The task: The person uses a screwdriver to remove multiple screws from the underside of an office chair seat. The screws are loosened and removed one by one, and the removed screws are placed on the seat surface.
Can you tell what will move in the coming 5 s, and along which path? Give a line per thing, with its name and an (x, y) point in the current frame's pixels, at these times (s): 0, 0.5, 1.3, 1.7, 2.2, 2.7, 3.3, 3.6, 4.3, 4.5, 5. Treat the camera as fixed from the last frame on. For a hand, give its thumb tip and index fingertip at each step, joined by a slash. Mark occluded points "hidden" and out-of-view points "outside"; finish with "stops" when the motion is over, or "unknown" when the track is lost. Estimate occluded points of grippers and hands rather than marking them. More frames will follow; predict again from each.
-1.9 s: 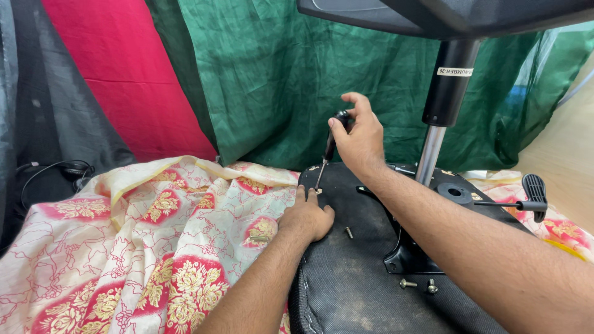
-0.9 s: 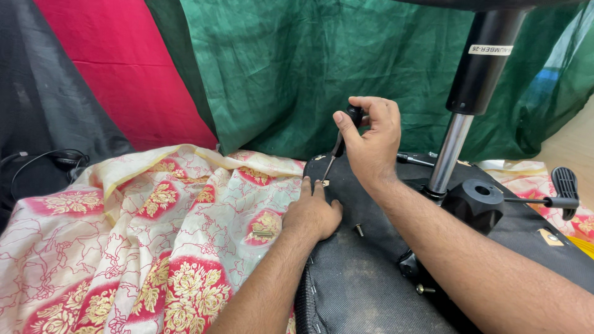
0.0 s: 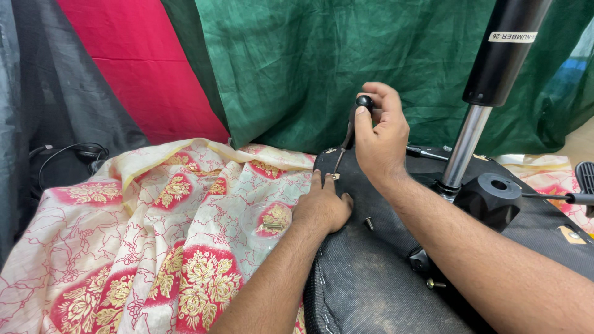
right hand: (360, 108)/(365, 89) (346, 113)/(360, 88) (356, 104)/(368, 84) (353, 102)/(363, 89) (362, 98)/(367, 90) (363, 100)/(366, 89) (354, 105)/(365, 89) (357, 106)/(370, 85) (365, 104)/(368, 86) (358, 104)/(369, 89) (356, 103)/(368, 90)

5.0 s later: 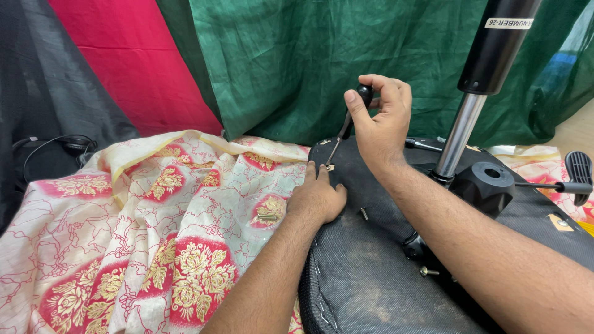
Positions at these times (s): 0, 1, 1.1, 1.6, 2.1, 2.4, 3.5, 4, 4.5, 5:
right hand: (351, 93)/(362, 80) (367, 99)/(372, 76) (363, 98)/(368, 78) (368, 96)/(371, 79) (358, 96)/(374, 73) (351, 95)/(364, 77) (350, 96)/(363, 78) (352, 93)/(364, 77) (359, 90)/(367, 76) (361, 94)/(366, 74)

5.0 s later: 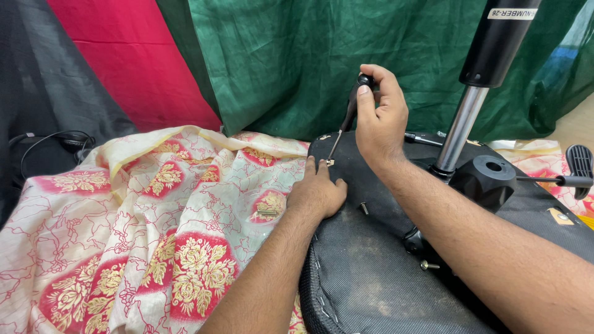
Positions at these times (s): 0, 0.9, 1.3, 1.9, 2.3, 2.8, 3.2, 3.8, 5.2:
right hand: (360, 88)/(365, 67) (356, 88)/(370, 65) (349, 87)/(362, 71) (352, 86)/(362, 68) (354, 85)/(364, 68) (358, 87)/(365, 65) (364, 85)/(370, 60) (363, 84)/(373, 58) (350, 86)/(363, 67)

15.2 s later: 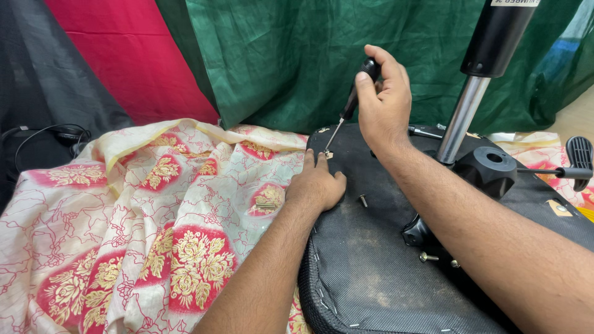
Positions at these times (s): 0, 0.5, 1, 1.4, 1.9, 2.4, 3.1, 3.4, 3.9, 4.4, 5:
black-handled screwdriver: (351, 103) (352, 102) (363, 103) (362, 112) (360, 112) (361, 110) (360, 103) (348, 91) (349, 88) (351, 84) (346, 87)
silver screw: (327, 152) (327, 152) (327, 152) (328, 151) (329, 144) (357, 178) (370, 185) stops
left hand: (337, 176)/(319, 154) (337, 175)/(319, 153) (338, 173)/(318, 148) (323, 154)/(331, 148) (335, 146)/(328, 142) (353, 183)/(364, 175) (348, 168)/(340, 151) (350, 169)/(341, 150) (349, 170)/(341, 151) stops
right hand: (361, 75)/(369, 48) (361, 75)/(371, 46) (369, 72)/(383, 51) (365, 90)/(379, 71) (362, 92)/(377, 73) (363, 89)/(378, 70) (357, 68)/(371, 64) (334, 60)/(347, 53) (352, 55)/(343, 51) (349, 54)/(348, 47) (346, 68)/(349, 49)

